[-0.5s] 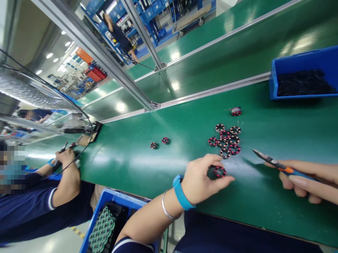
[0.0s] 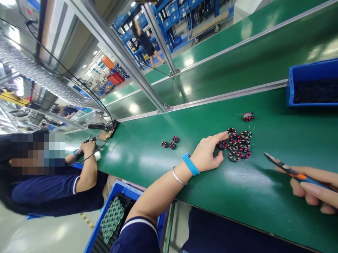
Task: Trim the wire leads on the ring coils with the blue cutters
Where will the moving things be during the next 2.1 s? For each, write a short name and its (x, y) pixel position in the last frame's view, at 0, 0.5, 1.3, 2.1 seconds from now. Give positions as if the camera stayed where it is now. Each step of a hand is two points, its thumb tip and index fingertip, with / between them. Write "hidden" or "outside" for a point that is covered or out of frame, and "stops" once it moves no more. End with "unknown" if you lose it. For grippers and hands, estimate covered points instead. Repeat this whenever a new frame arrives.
blue-handled cutters: hidden (289, 168) (307, 155) (300, 157)
black and red ring coil: (222, 145) (241, 171) (266, 194) (263, 186)
left hand: (219, 154)/(228, 135) (284, 192)/(238, 170) (303, 227)/(262, 170) (309, 220)/(255, 163)

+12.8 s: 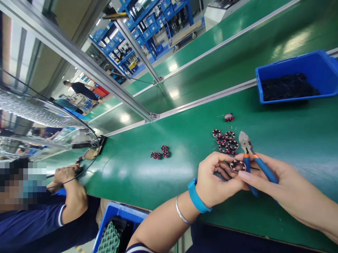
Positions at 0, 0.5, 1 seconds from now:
blue-handled cutters: (251, 157) (260, 156) (260, 164)
black and copper ring coil: (238, 166) (234, 171) (248, 192)
left hand: (256, 181)/(235, 164) (259, 195)/(241, 169) (285, 233)/(242, 179)
right hand: (237, 169)/(230, 167) (241, 169)/(241, 164) (239, 171)/(244, 171)

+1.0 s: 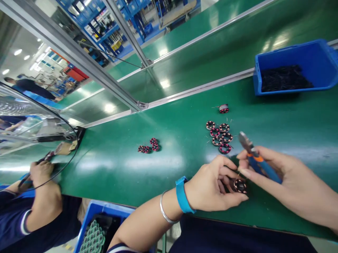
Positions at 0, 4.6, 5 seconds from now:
blue-handled cutters: (255, 158) hidden (257, 149)
black and copper ring coil: (239, 186) (162, 149) (162, 149)
black and copper ring coil: (217, 141) (206, 165) (226, 169)
left hand: (275, 226)/(233, 173) (220, 171)/(214, 161) (265, 192)/(232, 163)

